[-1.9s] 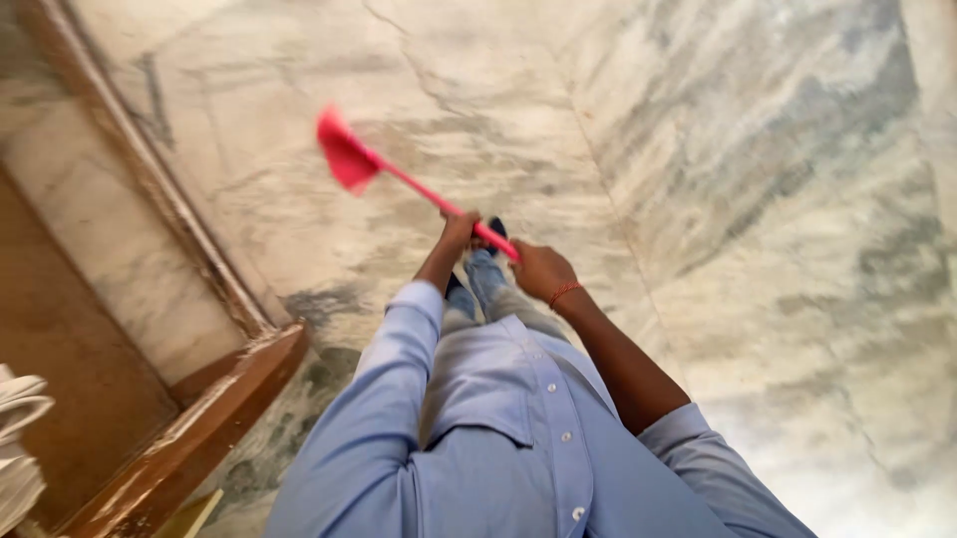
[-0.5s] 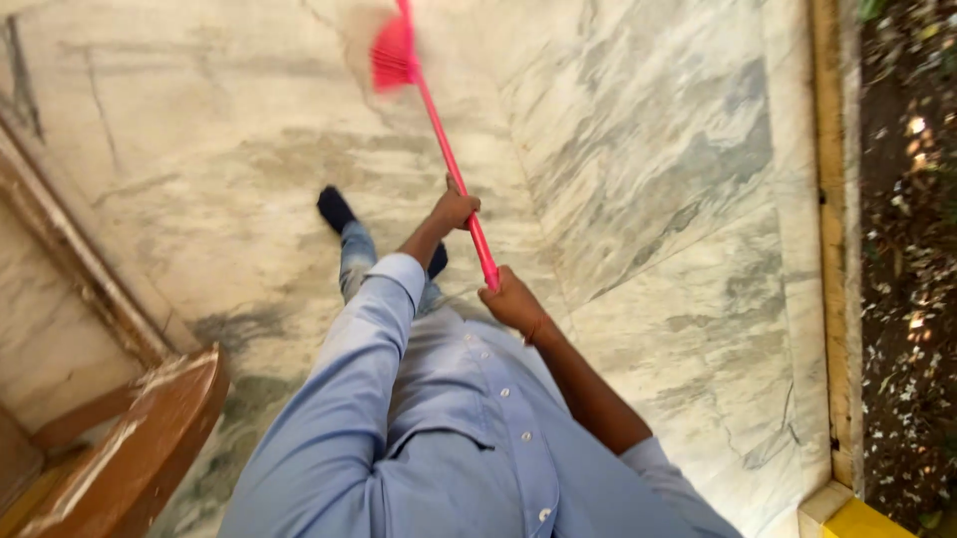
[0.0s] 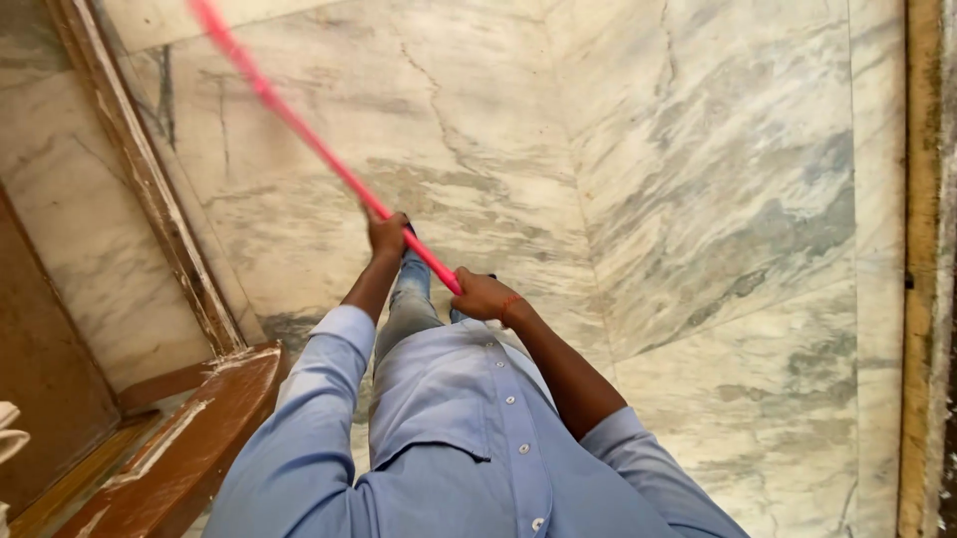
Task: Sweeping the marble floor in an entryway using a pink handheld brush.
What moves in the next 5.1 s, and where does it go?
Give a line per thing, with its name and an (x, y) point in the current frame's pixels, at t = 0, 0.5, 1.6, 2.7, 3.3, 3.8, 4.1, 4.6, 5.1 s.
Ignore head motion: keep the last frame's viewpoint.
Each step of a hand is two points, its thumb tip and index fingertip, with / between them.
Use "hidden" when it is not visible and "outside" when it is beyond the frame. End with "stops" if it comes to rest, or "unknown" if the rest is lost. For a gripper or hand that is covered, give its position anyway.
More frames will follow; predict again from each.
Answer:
pink long-handled brush: (326, 155) (425, 146) (394, 70) outside outside outside outside (163, 10) outside
left hand: (403, 216)/(363, 198) (478, 218)/(444, 192) (456, 160)/(415, 139) (495, 64)/(456, 42) (423, 64)/(378, 55) (563, 98)/(536, 64) (486, 19)/outside (276, 58)/(231, 78) (472, 11)/outside
right hand: (456, 300)/(461, 289) (500, 284)/(502, 283) (439, 198)/(445, 202) (474, 86)/(481, 92) (434, 74)/(438, 82) (543, 110)/(548, 106) (486, 49)/(491, 38) (296, 47)/(306, 52) (467, 16)/(469, 20)

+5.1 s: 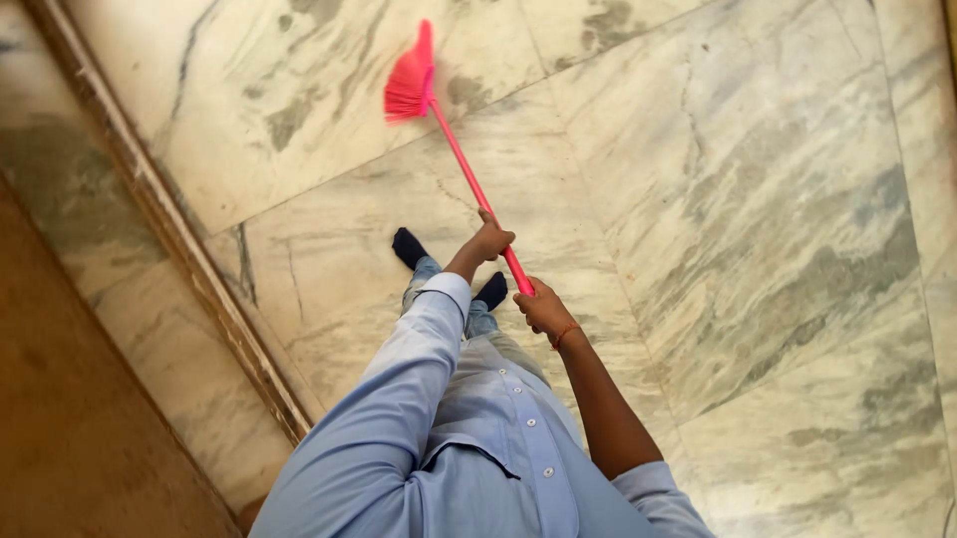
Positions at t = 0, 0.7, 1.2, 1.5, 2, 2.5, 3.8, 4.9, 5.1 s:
pink long-handled brush: (459, 157) (318, 165) (282, 155) (383, 91) (254, 75) (252, 24) outside outside outside
left hand: (509, 232)/(467, 209) (404, 217)/(373, 208) (377, 192)/(335, 193) (453, 175)/(413, 153) (354, 128)/(311, 129) (351, 46)/(323, 68) outside outside outside
right hand: (515, 296)/(515, 284) (416, 283)/(415, 267) (386, 239)/(392, 234) (444, 237)/(450, 234) (375, 168)/(376, 164) (369, 13)/(358, 20) outside outside outside

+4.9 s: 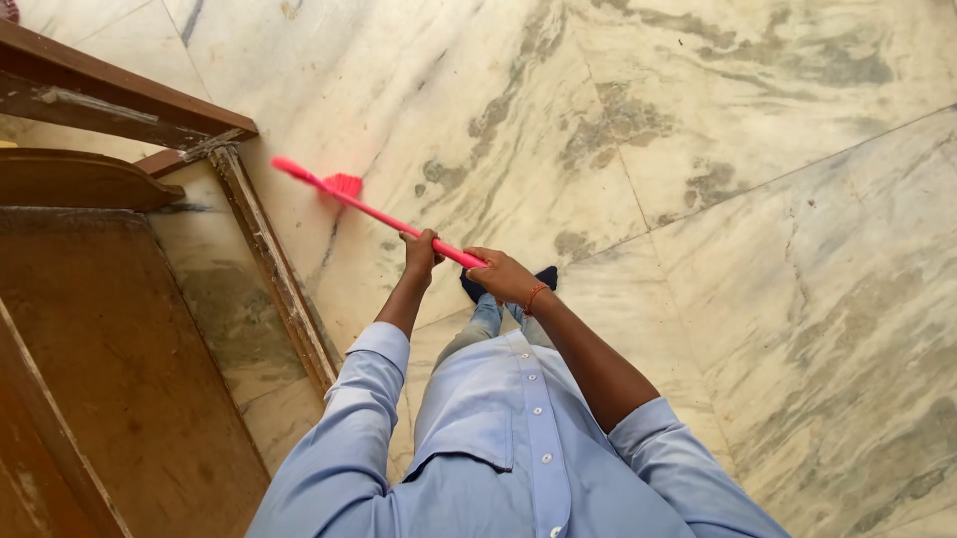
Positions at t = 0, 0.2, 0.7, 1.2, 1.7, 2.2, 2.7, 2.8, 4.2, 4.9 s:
pink long-handled brush: (380, 217) (406, 199) (577, 105) (451, 78) (448, 96) outside outside outside outside outside
left hand: (434, 232)/(410, 227) (454, 219)/(439, 215) (593, 178)/(564, 153) (488, 145)/(469, 131) (484, 135)/(476, 139) (626, 91)/(603, 71) (488, 11)/outside (444, 14)/(409, 4) outside (750, 51)/(722, 54)
right hand: (470, 274)/(462, 254) (482, 251)/(480, 234) (599, 226)/(609, 206) (533, 192)/(532, 161) (524, 126)/(516, 121) (621, 99)/(635, 92) (503, 37)/outside (476, 20)/outside outside outside

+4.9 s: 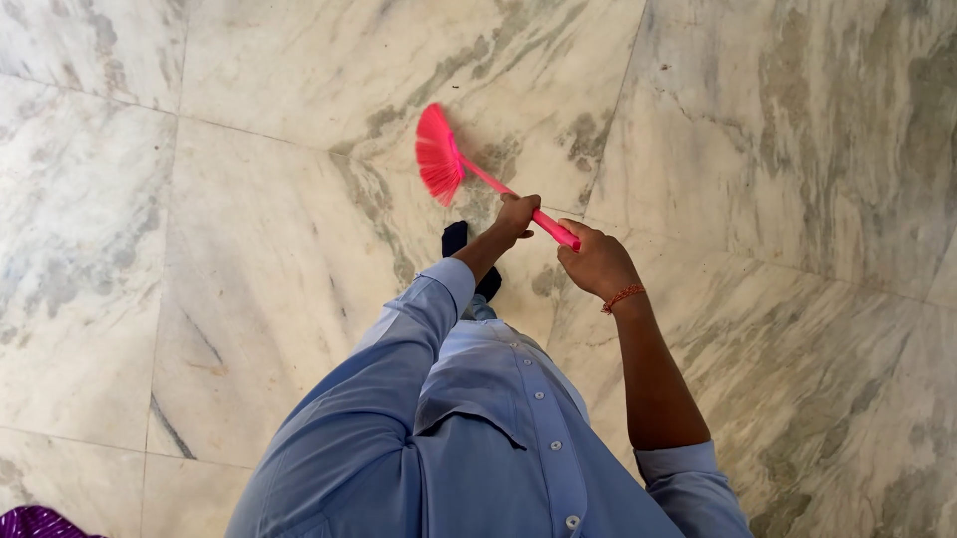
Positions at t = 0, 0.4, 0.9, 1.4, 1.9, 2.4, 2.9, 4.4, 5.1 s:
pink long-handled brush: (487, 179) (518, 96) (354, 169) (429, 90) (498, 50) (401, 126) (620, 42) (646, 3) outside
left hand: (538, 200)/(519, 199) (535, 154)/(523, 135) (413, 174)/(392, 181) (487, 141)/(448, 131) (555, 128)/(514, 114) (473, 150)/(458, 162) (656, 119)/(617, 110) (658, 104)/(621, 88) (430, 29)/(389, 36)
right hand: (564, 249)/(562, 221) (534, 235)/(547, 184) (466, 199)/(452, 173) (504, 179)/(510, 154) (580, 177)/(592, 166) (520, 170)/(528, 177) (687, 139)/(694, 149) (670, 120)/(683, 118) (480, 32)/(476, 11)

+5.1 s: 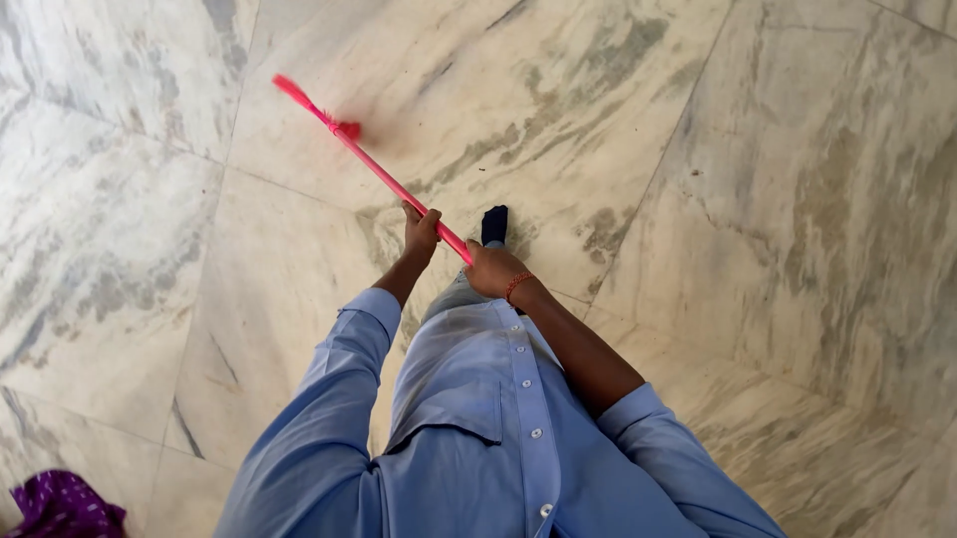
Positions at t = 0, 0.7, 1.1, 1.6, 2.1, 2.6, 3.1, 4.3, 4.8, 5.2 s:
pink long-handled brush: (377, 170) (547, 77) (553, 95) (634, 234) (793, 197) (705, 107) (810, 137) (812, 319) (928, 169) (900, 340)
left hand: (437, 212)/(403, 202) (572, 159)/(542, 127) (601, 183)/(557, 153) (673, 267)/(654, 270) (765, 260)/(749, 230) (719, 165)/(671, 140) (780, 224)/(750, 181) (766, 324)/(753, 313) (839, 207)/(831, 175) (805, 277)/(824, 292)
right hand: (467, 270)/(470, 240) (572, 214)/(588, 191) (644, 260)/(652, 223) (745, 326)/(743, 324) (770, 322)/(789, 316) (800, 235)/(802, 207) (817, 266)/(818, 258) (806, 303)/(805, 299) (893, 220)/(891, 210) (881, 242)/(863, 261)

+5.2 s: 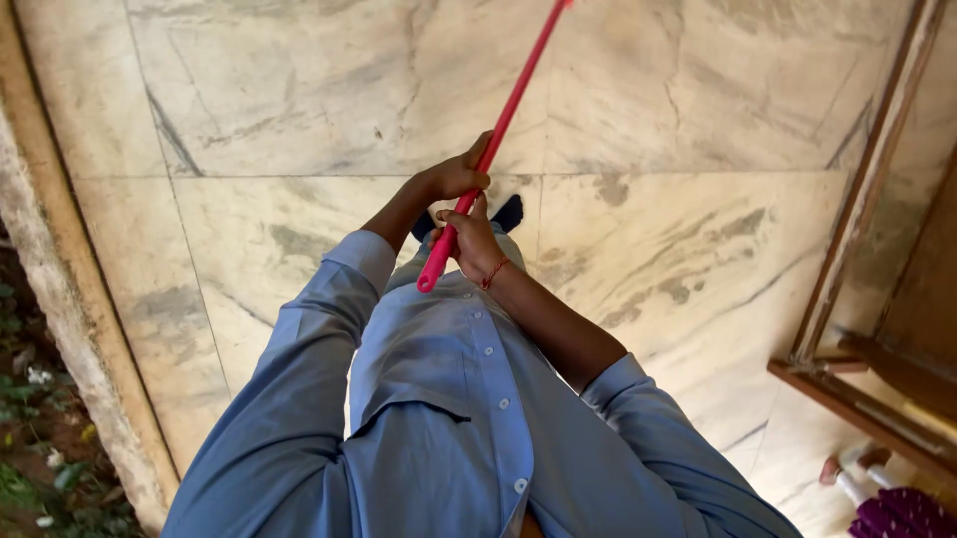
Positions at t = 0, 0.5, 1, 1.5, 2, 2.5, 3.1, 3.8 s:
pink long-handled brush: (522, 82) (532, 193) (412, 118) (592, 127) (552, 139) (570, 86) (511, 211) (345, 204)
left hand: (486, 192)/(488, 140) (514, 236)/(514, 226) (455, 173)/(424, 151) (562, 209)/(559, 166) (545, 194)/(539, 181) (551, 169)/(539, 123) (488, 240)/(480, 224) (364, 272)/(349, 233)
right hand: (445, 222)/(462, 197) (493, 238)/(489, 235) (460, 209)/(457, 201) (523, 233)/(542, 206) (536, 211)/(537, 204) (539, 209)/(553, 176) (464, 265)/(473, 254) (338, 324)/(341, 295)

